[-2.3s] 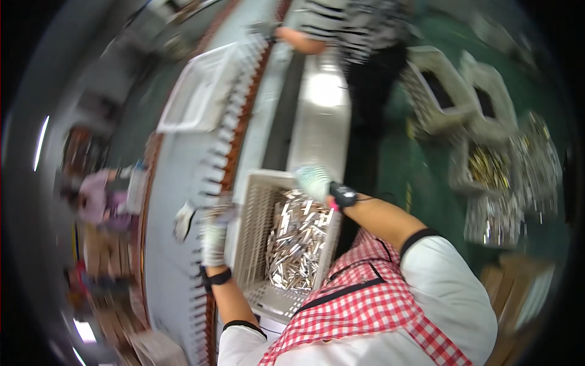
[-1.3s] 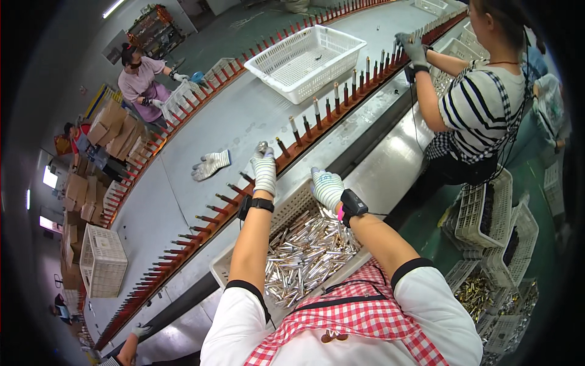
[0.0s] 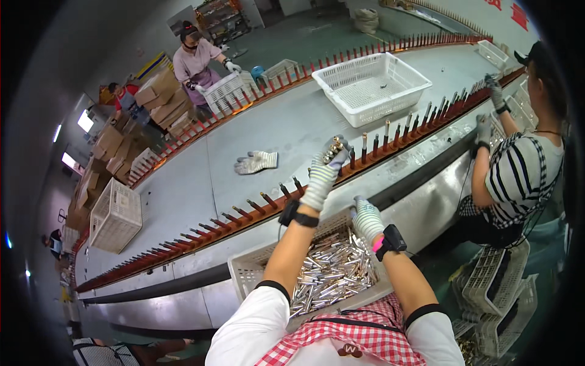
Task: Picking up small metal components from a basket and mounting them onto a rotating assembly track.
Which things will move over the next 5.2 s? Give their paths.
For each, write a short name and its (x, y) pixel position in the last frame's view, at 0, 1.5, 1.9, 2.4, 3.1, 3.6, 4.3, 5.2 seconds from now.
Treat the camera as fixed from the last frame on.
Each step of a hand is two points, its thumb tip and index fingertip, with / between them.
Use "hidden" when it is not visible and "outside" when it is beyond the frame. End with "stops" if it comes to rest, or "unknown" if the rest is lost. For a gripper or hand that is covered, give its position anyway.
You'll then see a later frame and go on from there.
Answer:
white plastic basket of silver tubes: (315, 270) (318, 270) (319, 271) (317, 270) (320, 265) (322, 270) (345, 274) (325, 290)
handful of silver metal tubes: hidden (279, 172) (216, 144) (254, 173) (239, 190) (217, 237) (222, 225) (223, 241)
left hand: (338, 155)/(336, 145) (286, 163)/(290, 168) (227, 126)/(233, 121) (265, 162)/(258, 154) (245, 186)/(244, 183) (229, 239)/(221, 225) (226, 219)/(226, 211) (225, 239)/(223, 234)
right hand: (350, 208)/(354, 200) (356, 208)/(359, 200) (357, 207)/(360, 198) (359, 207)/(362, 200) (359, 197)/(364, 185) (368, 205)/(375, 193) (399, 231)/(406, 227) (247, 213)/(253, 206)

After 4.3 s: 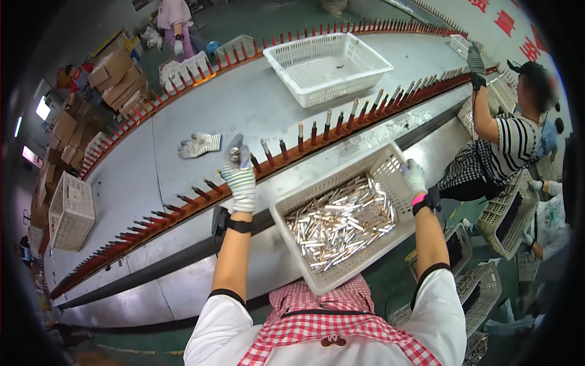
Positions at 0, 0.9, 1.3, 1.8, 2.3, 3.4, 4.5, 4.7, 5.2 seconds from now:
handful of silver metal tubes: (235, 156) (230, 180) (253, 175) hidden hidden hidden hidden hidden hidden
handful of silver metal tubes: hidden (269, 134) (289, 129) hidden hidden hidden hidden hidden hidden
handful of silver metal tubes: hidden hidden hidden (274, 141) (297, 136) hidden hidden hidden hidden
handful of silver metal tubes: hidden hidden hidden hidden hidden hidden (309, 132) (322, 120) hidden
left hand: (243, 146)/(240, 138) (234, 177)/(229, 171) (267, 188)/(262, 174) (282, 141)/(275, 137) (305, 131)/(303, 127) (355, 188)/(354, 175) (314, 129)/(309, 122) (333, 114)/(329, 108) (325, 176)/(314, 165)
right hand: (404, 164)/(407, 162) (264, 141)/(269, 135) (283, 130)/(285, 123) (327, 132)/(330, 118) (331, 126)/(334, 119) (365, 131)/(368, 121) (336, 110)/(337, 104) (343, 114)/(344, 106) (382, 176)/(383, 147)

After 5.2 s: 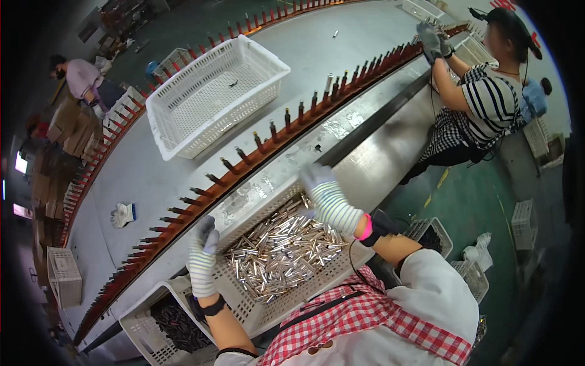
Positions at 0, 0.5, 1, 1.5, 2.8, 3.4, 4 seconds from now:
white plastic basket of silver tubes: (283, 256) (318, 227) (353, 194) (359, 186) (366, 183) (363, 180) (364, 179)
handful of silver metal tubes: hidden hidden hidden hidden (388, 50) (399, 65) (407, 51)
left hand: (215, 235)/(207, 218) (306, 103)/(295, 92) (348, 154)/(344, 136) (310, 206)/(281, 191) (333, 158)/(320, 148) stops
right hand: (303, 210)/(302, 172) (369, 165)/(371, 154) (400, 135)/(402, 127) (407, 130)/(409, 125) (384, 50)/(382, 46) (395, 63)/(395, 61) (406, 51)/(410, 48)

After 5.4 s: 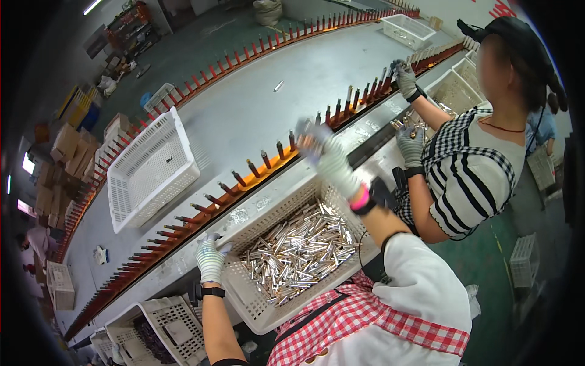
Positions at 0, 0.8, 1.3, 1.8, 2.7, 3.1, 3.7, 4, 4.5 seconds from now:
white plastic basket of silver tubes: (294, 253) (306, 255) (321, 234) (315, 228) (322, 223) (336, 210) (354, 195) (364, 188) (379, 169)
handful of silver metal tubes: hidden (323, 113) (367, 93) (331, 154) hidden hidden hidden hidden hidden
handful of silver metal tubes: hidden hidden hidden hidden (315, 105) (332, 97) (344, 94) (362, 99) (379, 85)
left hand: (229, 246)/(218, 235) (285, 207)/(277, 200) (306, 193)/(297, 187) (299, 184)/(290, 182) (292, 190)/(281, 185) (307, 182)/(292, 179) (328, 174)/(310, 170) (339, 166)/(323, 164) (340, 111)/(335, 105)
right hand: (300, 151)/(298, 132) (333, 110)/(338, 103) (354, 99)/(358, 92) (330, 168)/(319, 155) (311, 108)/(315, 102) (324, 99)/(326, 91) (337, 94)/(339, 89) (358, 96)/(360, 89) (373, 85)/(374, 81)

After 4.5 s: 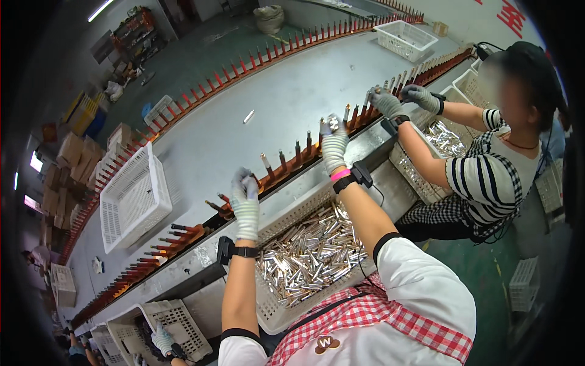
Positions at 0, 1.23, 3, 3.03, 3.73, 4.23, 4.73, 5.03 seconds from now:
white plastic basket of silver tubes: (302, 256) (302, 256) (323, 246) stops
handful of silver metal tubes: hidden (356, 112) (318, 155) (323, 174) hidden hidden hidden hidden
handful of silver metal tubes: hidden hidden hidden hidden (346, 119) (338, 122) (339, 121) (330, 177)
left hand: (253, 180)/(249, 171) (239, 167)/(235, 163) (257, 212)/(251, 218) (257, 212)/(251, 218) (259, 206)/(255, 213) (259, 207)/(254, 214) stops
right hand: (321, 124)/(324, 117) (352, 112)/(353, 107) (318, 165)/(312, 153) (320, 184)/(311, 172) (343, 121)/(344, 116) (332, 124)/(333, 118) (333, 121)/(334, 113) (332, 183)/(320, 174)

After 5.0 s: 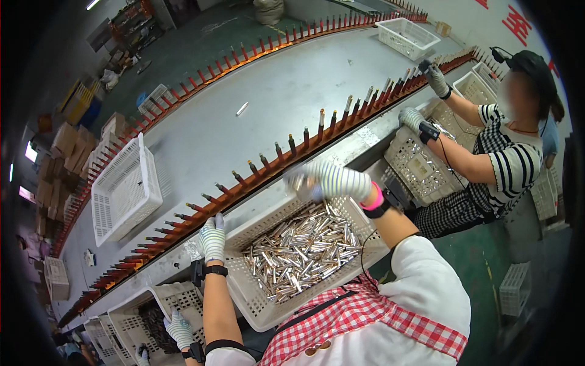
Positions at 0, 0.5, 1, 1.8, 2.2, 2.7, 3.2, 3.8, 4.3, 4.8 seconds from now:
handful of silver metal tubes: hidden (303, 113) (343, 107) (328, 118) (363, 108) (329, 116) hidden hidden hidden hidden
handful of silver metal tubes: hidden hidden hidden hidden hidden hidden hidden (327, 120) (331, 110) (338, 111)
right hand: (302, 191)/(289, 179) (297, 117)/(299, 112) (336, 104)/(338, 100) (321, 118)/(326, 110) (348, 105)/(352, 101) (316, 119)/(321, 110) (313, 184)/(303, 165) (315, 123)/(317, 118) (327, 110)/(330, 103) (331, 109)/(336, 101)

